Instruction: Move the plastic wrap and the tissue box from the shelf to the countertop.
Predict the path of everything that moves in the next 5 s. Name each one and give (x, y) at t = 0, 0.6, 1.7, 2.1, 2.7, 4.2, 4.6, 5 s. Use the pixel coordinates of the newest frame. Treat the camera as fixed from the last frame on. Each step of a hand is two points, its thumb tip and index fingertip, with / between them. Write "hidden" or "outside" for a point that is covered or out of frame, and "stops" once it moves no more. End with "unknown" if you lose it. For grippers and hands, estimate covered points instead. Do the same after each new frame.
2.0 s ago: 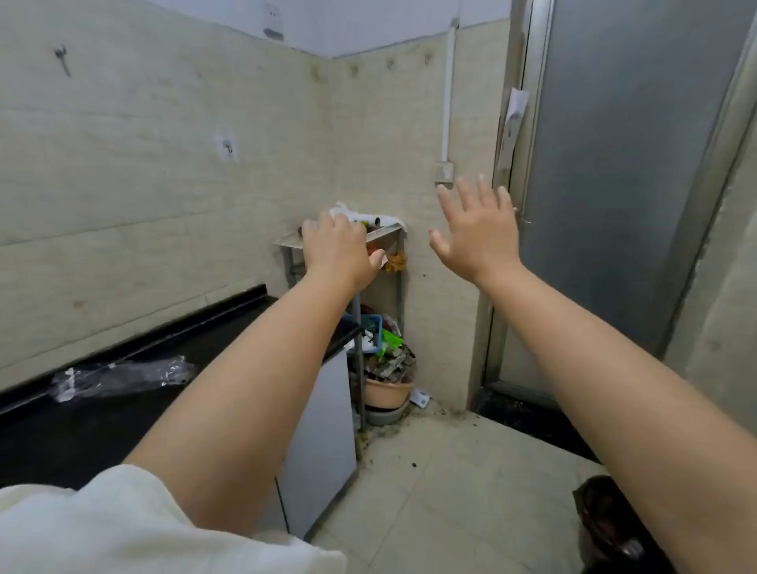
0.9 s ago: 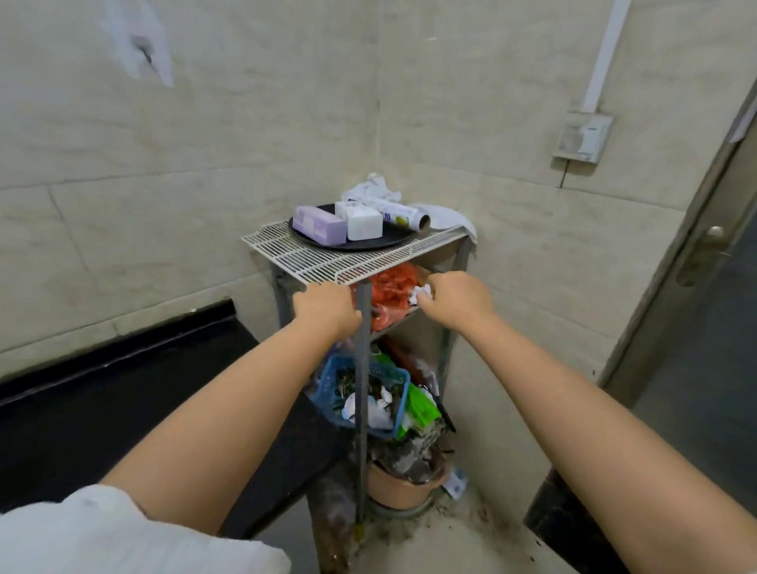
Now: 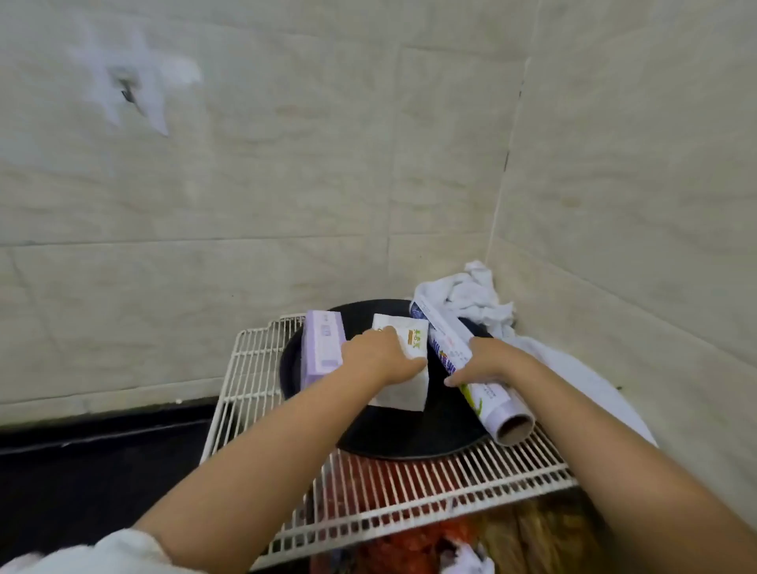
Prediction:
white tissue pack: (400, 362) (400, 359) outside outside outside stops
thick plastic wrap roll: (468, 365) (476, 368) outside outside (35, 529) stops
printed paper sleeve of the plastic wrap: (468, 365) (476, 368) outside outside (33, 528) stops
purple cardboard box: (323, 347) (323, 347) hidden hidden hidden (332, 353) (197, 338) outside
left hand: (422, 359)/(388, 337) (421, 355)/(382, 318) outside outside outside (238, 391)/(228, 374) (94, 442)/(77, 411) outside
right hand: (442, 381)/(468, 351) (453, 375)/(479, 365) outside outside (10, 569)/(61, 525) (295, 371)/(335, 345) (154, 379)/(198, 333) outside

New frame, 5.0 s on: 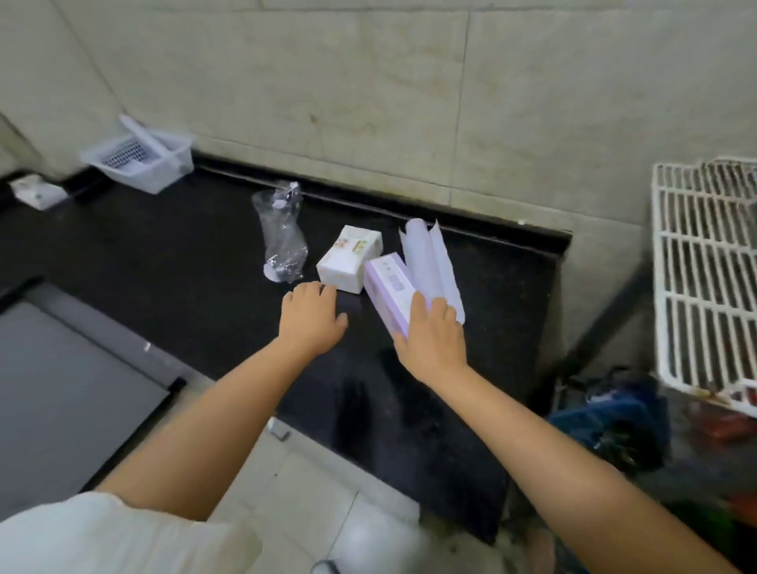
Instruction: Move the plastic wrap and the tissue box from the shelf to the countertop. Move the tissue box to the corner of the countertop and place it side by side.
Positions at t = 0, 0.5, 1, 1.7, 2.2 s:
white tissue pack: (350, 258) (350, 258) (351, 258) (358, 251) (102, 228)
purple cardboard box: (395, 296) (369, 346) (374, 371) (374, 371) hidden
left hand: (342, 313)/(327, 294) (233, 335)/(232, 320) (244, 269)/(245, 255) (235, 239)/(236, 224) (34, 249)/(24, 241)
right hand: (395, 329)/(417, 292) (328, 371)/(356, 340) (309, 258)/(350, 246) (322, 232)/(363, 235) (64, 234)/(84, 197)

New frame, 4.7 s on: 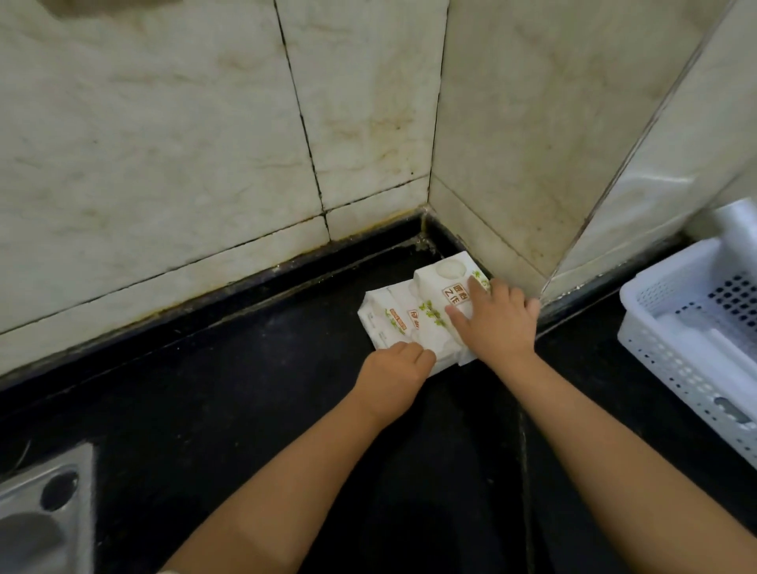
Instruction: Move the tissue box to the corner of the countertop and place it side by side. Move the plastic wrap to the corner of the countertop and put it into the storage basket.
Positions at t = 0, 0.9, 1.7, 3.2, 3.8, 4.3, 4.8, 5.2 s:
left hand: (403, 413)/(412, 394) (553, 430)/(539, 379) unknown
right hand: (449, 304)/(474, 277) outside unknown

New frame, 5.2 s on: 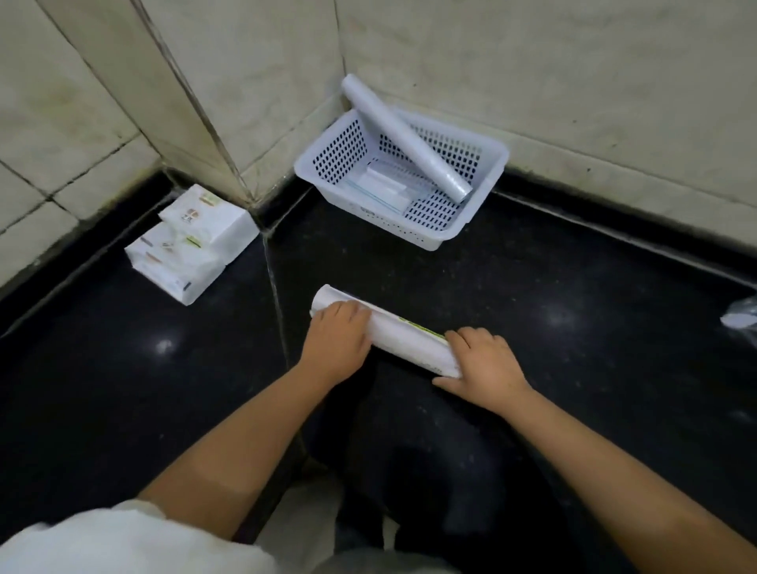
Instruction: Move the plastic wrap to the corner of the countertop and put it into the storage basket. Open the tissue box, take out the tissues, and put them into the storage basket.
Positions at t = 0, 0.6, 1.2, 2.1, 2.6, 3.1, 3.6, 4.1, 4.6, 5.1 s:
thick plastic wrap roll: (396, 336) (409, 334) (506, 149) (442, 78) (407, 130) (400, 134) (408, 136) stops
printed paper sleeve of the plastic wrap: (396, 336) (410, 332) (421, 335) stops
thin plastic wrap roll: (406, 138) (406, 138) (406, 138) (393, 160) (389, 159) (392, 156) stops
left hand: (365, 331)/(364, 312) (350, 322)/(356, 289) (384, 177)/(385, 149) (373, 149)/(387, 127) (363, 182)/(371, 155) (365, 184)/(376, 167) (388, 154)/(384, 155) (467, 204)/(455, 182) outside outside
right hand: (434, 376)/(444, 332) (414, 359)/(426, 320) (489, 186)/(511, 161) (438, 120)/(451, 99) (410, 151)/(422, 127) (419, 153)/(417, 128) (441, 155)/(434, 143) (536, 193)/(540, 166) outside unknown

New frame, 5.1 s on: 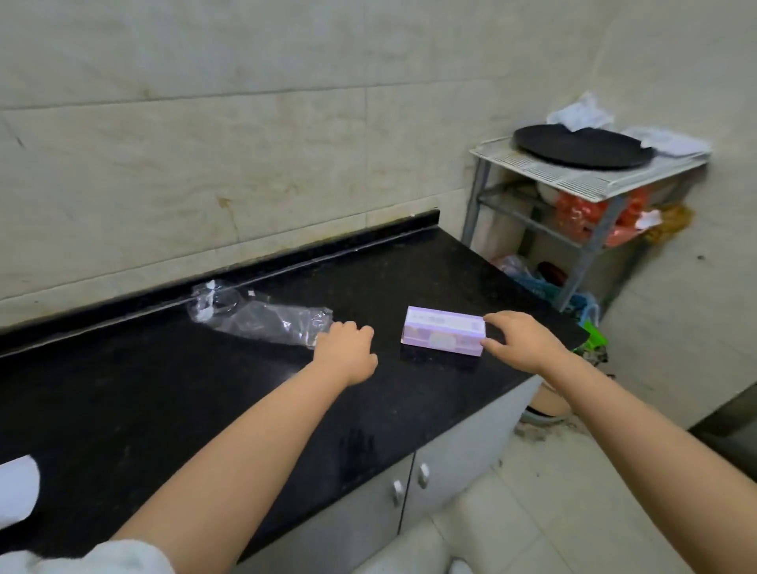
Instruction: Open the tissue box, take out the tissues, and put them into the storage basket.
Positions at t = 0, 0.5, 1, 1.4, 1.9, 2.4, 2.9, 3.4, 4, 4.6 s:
purple cardboard box: (444, 331) (445, 326) (415, 317) (326, 360) outside outside outside outside outside outside
left hand: (372, 352)/(363, 333) (413, 331)/(401, 326) (413, 312)/(409, 316) (345, 359)/(316, 348) outside outside outside outside outside outside
right hand: (481, 340)/(482, 320) (469, 348)/(461, 311) (444, 327)/(435, 312) (356, 330)/(344, 326) (61, 558)/(37, 542) outside outside outside outside outside

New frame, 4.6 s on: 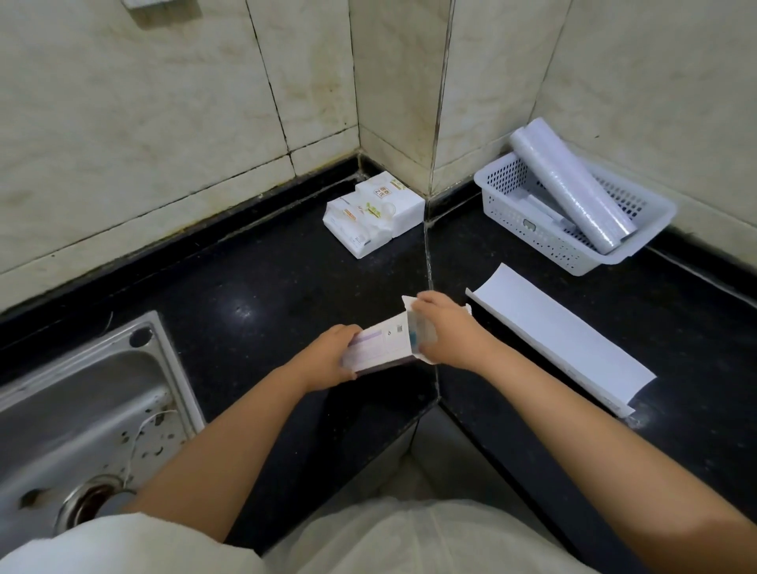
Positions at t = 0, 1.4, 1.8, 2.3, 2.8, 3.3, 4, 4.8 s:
purple cardboard box: (381, 344) (386, 349) (405, 334) (391, 350) (391, 350) hidden hidden hidden
folded bundle of translucent white sheets: (419, 333) (433, 341) (522, 308) (546, 256) (602, 229) (626, 221) (625, 219) (605, 224)
clear zip bags: (541, 213) (541, 213) (541, 213) (541, 213) (541, 213) (542, 227) (529, 230) (525, 236)
left hand: (358, 373)/(364, 335) (356, 360)/(367, 329) (370, 326)/(377, 303) (516, 248)/(520, 222) (570, 209)/(581, 203) (537, 216)/(548, 209) (517, 224)/(531, 213) (513, 219)/(518, 222)
right hand: (414, 338)/(409, 312) (458, 360)/(451, 344) (559, 320)/(581, 341) (576, 277)/(582, 280) (620, 237)/(623, 228) (641, 238)/(643, 229) (638, 235)/(643, 225) (637, 229)/(623, 227)

